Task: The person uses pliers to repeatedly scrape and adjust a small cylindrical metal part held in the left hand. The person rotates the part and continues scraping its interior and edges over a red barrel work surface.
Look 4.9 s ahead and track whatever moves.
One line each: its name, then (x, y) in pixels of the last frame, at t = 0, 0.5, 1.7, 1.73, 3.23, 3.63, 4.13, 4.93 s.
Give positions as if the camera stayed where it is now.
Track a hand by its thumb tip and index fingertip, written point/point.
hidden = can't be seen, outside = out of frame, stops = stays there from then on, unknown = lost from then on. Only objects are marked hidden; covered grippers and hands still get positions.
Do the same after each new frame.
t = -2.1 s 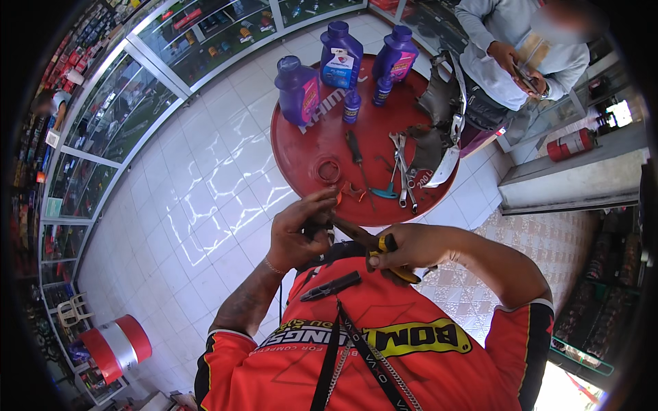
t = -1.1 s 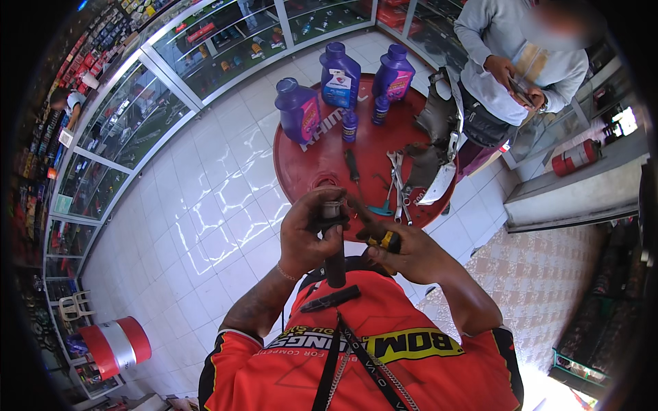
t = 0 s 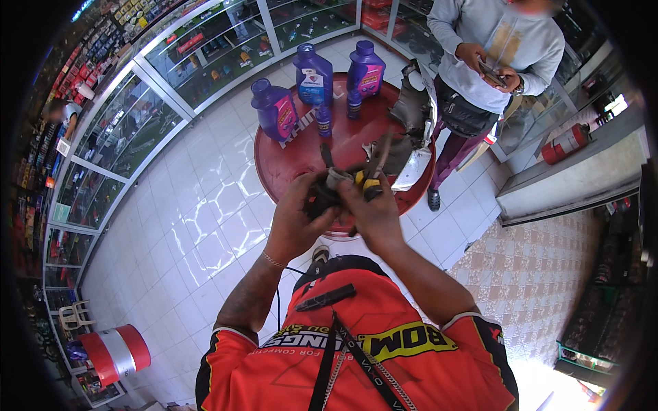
yellow and black long-nose pliers: (373, 179) (436, 200) (424, 201) (424, 202) (405, 222) (404, 232) (403, 236) (397, 241)
black cylindrical grip with pale tube end: (325, 192) (337, 211) (350, 240) (351, 240) (345, 259) (344, 263) (345, 265) (342, 272)
left hand: (331, 212)/(321, 175) (351, 223)/(345, 191) (363, 254)/(356, 221) (364, 254)/(358, 221) (357, 273)/(354, 244) (356, 278)/(353, 252) (356, 281)/(352, 255) (354, 285)/(351, 262)
right hand: (341, 186)/(351, 175) (431, 203)/(425, 191) (402, 227)/(400, 212) (402, 227)/(400, 212) (383, 256)/(385, 245) (383, 262)/(385, 252) (381, 266)/(384, 255) (377, 269)/(378, 260)

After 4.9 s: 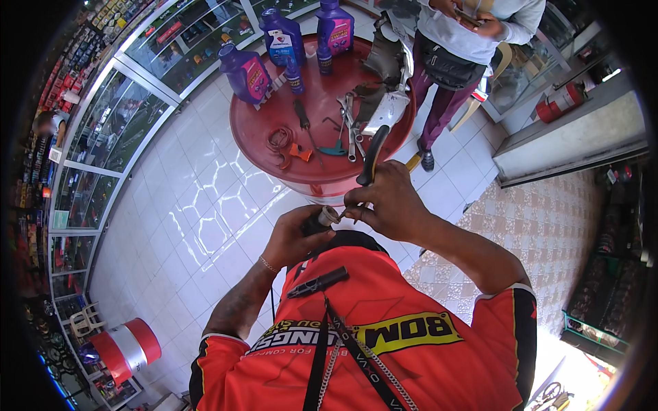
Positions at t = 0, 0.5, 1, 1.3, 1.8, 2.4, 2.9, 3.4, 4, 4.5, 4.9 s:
yellow and black long-nose pliers: (370, 182) (378, 173) (390, 209) (398, 199) (417, 210) (387, 233) (382, 231) (387, 228) (384, 228) (376, 234) (368, 237)
black cylindrical grip with pale tube end: (318, 223) (320, 214) (326, 207) (325, 206) (324, 205) (329, 201) (328, 202) (331, 201) (331, 202) (324, 205) (313, 208)
left hand: (331, 237)/(327, 212) (334, 227)/(332, 200) (338, 220)/(336, 195) (337, 218)/(335, 193) (337, 216)/(334, 192) (342, 212)/(339, 188) (343, 212)/(337, 186) (345, 212)/(340, 186) (343, 214)/(340, 186) (338, 217)/(331, 191) (327, 218)/(321, 193)
right hand: (350, 215)/(352, 204) (354, 204)/(358, 192) (370, 215)/(363, 190) (386, 208)/(384, 199) (421, 194)/(398, 202) (379, 252)/(372, 234) (381, 248)/(373, 244) (384, 242)/(382, 240) (387, 254)/(375, 239) (380, 258)/(365, 247) (366, 258)/(357, 253)

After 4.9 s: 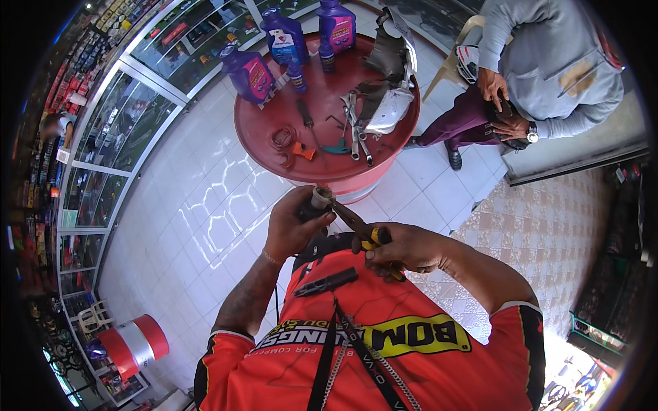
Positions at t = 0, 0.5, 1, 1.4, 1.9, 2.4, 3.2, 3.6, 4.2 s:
yellow and black long-nose pliers: (368, 236) (367, 234) (393, 226) (401, 224) (403, 223) (399, 223) (405, 221) (408, 218) (395, 218)
black cylindrical grip with pale tube end: (315, 207) (316, 204) (331, 200) (332, 202) (329, 209) (326, 205) (335, 208) (338, 209) (330, 205)
left hand: (329, 217)/(323, 192) (329, 213)/(322, 185) (345, 215)/(339, 182) (347, 221)/(342, 187) (344, 226)/(340, 190) (340, 222)/(336, 189) (349, 225)/(344, 190) (350, 226)/(347, 191) (344, 222)/(339, 191)
right hand: (366, 257)/(358, 252) (364, 255)/(355, 251) (392, 245)/(383, 246) (402, 242)/(394, 246) (406, 237)/(401, 248) (399, 236)/(394, 247) (388, 223)/(406, 230) (388, 216)/(403, 226) (378, 222)/(388, 223)

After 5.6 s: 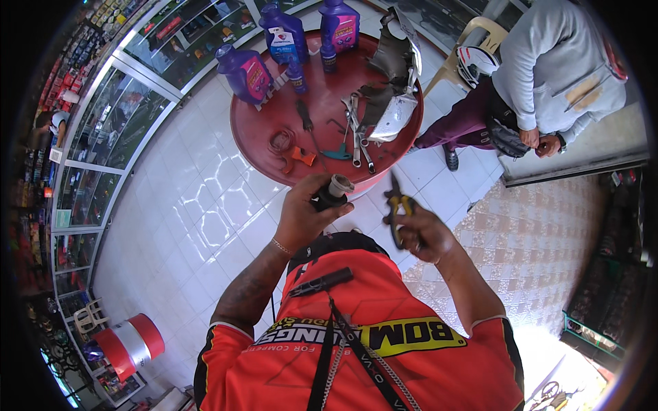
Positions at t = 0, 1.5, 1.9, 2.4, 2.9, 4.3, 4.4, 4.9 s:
yellow and black long-nose pliers: (399, 209) (379, 228) (377, 229) (367, 230) (360, 232) (372, 238) (370, 237) (367, 233)
black cylindrical grip with pale tube end: (329, 196) (325, 200) (323, 202) (312, 205) (307, 209) (321, 206) (320, 205) (315, 204)
left hand: (346, 210)/(338, 181) (343, 212)/(334, 185) (342, 212)/(332, 187) (332, 214)/(322, 193) (327, 217)/(317, 196) (339, 216)/(330, 193) (339, 216)/(331, 193) (331, 212)/(324, 189)
right hand: (400, 212)/(390, 198) (377, 249)/(371, 234) (372, 251)/(365, 240) (359, 249)/(358, 242) (357, 251)/(357, 241) (370, 253)/(358, 246) (369, 251)/(357, 244) (362, 245)/(354, 244)

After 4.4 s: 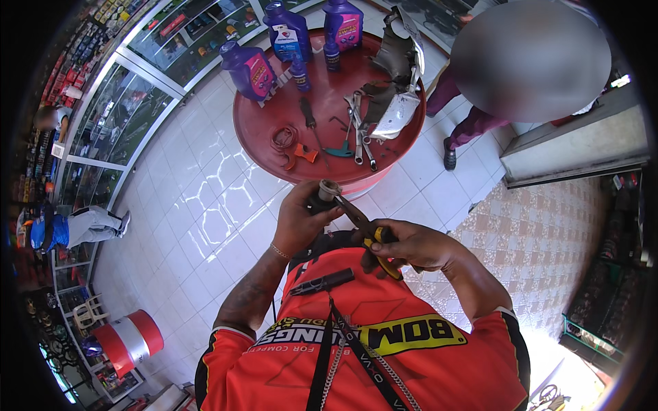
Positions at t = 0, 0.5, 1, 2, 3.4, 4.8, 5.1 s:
yellow and black long-nose pliers: (371, 233) (368, 229) (376, 223) (381, 226) (377, 246) (357, 224) (354, 228)
black cylindrical grip with pale tube end: (322, 200) (316, 200) (318, 206) (321, 215) (320, 214) (300, 206) (299, 211)
left hand: (341, 212)/(332, 189) (332, 208)/(326, 185) (335, 214)/(327, 192) (338, 224)/(330, 207) (334, 223)/(328, 199) (319, 213)/(308, 194) (317, 218)/(307, 201)
right hand: (370, 247)/(358, 240) (363, 241)/(355, 240) (373, 241)/(365, 238) (382, 242)/(375, 244) (372, 259)/(366, 259) (352, 239)/(356, 241) (348, 239)/(350, 246)

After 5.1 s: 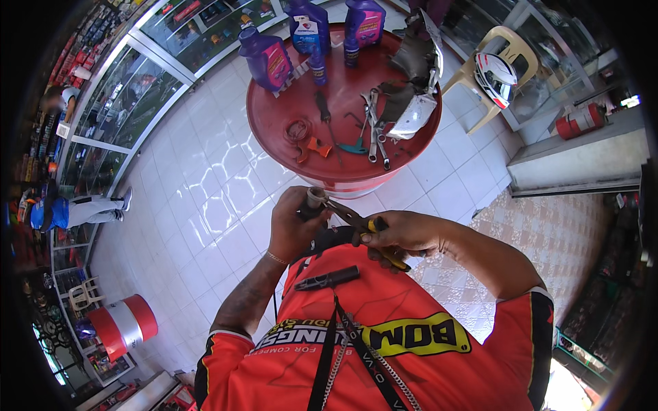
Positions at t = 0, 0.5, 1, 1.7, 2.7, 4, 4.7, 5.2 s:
yellow and black long-nose pliers: (366, 226) (362, 229) (353, 218) (320, 221) (267, 112) (284, 136) (296, 151) (304, 155)
black cylindrical grip with pale tube end: (311, 206) (313, 200) (304, 192) (273, 177) (256, 153) (248, 135) (254, 141) (256, 144)
left hand: (328, 214)/(320, 196) (326, 206)/(319, 188) (318, 197)/(311, 180) (294, 182)/(282, 165) (276, 157)/(260, 137) (250, 135)/(249, 117) (267, 154)/(260, 126) (270, 158)/(261, 130)
right hand: (361, 237)/(360, 244) (351, 240)/(350, 242) (345, 223)/(345, 233) (313, 226)/(313, 231) (247, 139)/(264, 124) (283, 152)/(285, 123) (280, 165)/(300, 164) (288, 170)/(314, 165)

